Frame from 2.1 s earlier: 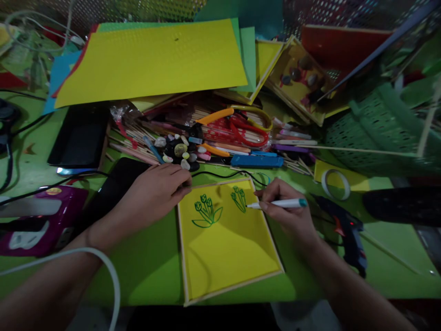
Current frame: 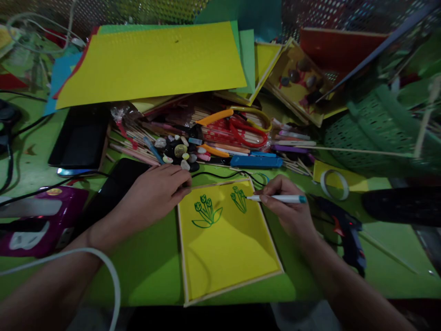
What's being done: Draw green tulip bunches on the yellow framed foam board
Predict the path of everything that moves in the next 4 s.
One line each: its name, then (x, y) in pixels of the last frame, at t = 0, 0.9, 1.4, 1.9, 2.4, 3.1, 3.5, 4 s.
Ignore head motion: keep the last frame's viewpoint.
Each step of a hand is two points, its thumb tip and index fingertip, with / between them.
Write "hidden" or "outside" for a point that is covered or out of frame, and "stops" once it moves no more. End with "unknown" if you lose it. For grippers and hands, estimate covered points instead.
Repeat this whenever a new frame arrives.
white marker with teal end: (277, 199) (277, 206) (282, 203) (285, 207) (278, 210) (276, 211) stops
right hand: (259, 195)/(267, 199) (258, 204)/(269, 209) (265, 200)/(268, 197) (266, 206)/(268, 204) (259, 210)/(266, 211) (258, 211)/(264, 213) stops

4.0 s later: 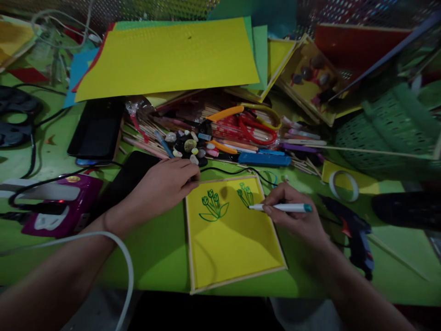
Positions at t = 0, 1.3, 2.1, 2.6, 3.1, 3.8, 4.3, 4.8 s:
white marker with teal end: (281, 208) (267, 208) (266, 209) (273, 210) (282, 209) (288, 201) (288, 210) (289, 214)
right hand: (263, 205)/(269, 209) (251, 208)/(255, 208) (253, 209)/(256, 211) (257, 209)/(262, 213) (264, 206)/(272, 212) (269, 197)/(277, 203) (269, 206)/(273, 206) (268, 209)/(278, 212)

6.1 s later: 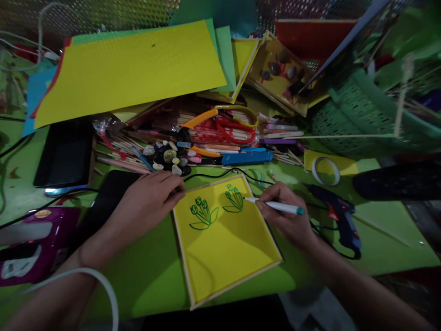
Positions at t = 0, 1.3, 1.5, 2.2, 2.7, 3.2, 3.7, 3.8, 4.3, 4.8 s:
white marker with teal end: (274, 205) (279, 206) (278, 210) (278, 214) (275, 213) (288, 206) (302, 198) (303, 199) (306, 188) (316, 193)
left hand: (182, 192)/(179, 195) (182, 192)/(180, 194) (181, 193)/(179, 195) (182, 191)/(180, 196) (181, 192)/(180, 195) (180, 192)/(178, 195) (175, 188)/(179, 186) (177, 188)/(183, 183) (183, 183)/(178, 180) (183, 183)/(178, 170)
right hand: (259, 203)/(265, 204) (262, 202)/(271, 207) (260, 207)/(268, 211) (258, 210)/(266, 213) (257, 211)/(264, 214) (269, 202)/(275, 202) (285, 194)/(289, 188) (285, 194)/(288, 188) (290, 183)/(292, 180) (304, 185)/(289, 172)

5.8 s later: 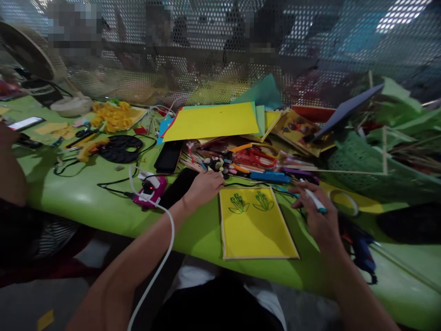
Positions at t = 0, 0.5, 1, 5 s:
left hand: (224, 189)/(221, 184) (221, 186)/(221, 186) (221, 184)/(221, 184) (217, 244)/(222, 243)

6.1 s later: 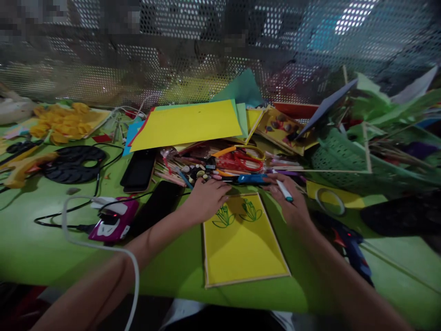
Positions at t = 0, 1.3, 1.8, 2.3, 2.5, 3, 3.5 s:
white marker with teal end: (283, 188) (300, 200) (301, 200) (302, 201) (303, 202) (302, 198) (301, 194)
left hand: (226, 195)/(230, 189) (200, 238)/(208, 252) (226, 188)/(230, 191) (226, 182)/(230, 185) (225, 178)/(225, 180) (171, 281)/(193, 254) (215, 283)/(218, 242)
right hand: (270, 188)/(269, 177) (286, 204)/(280, 190) unknown

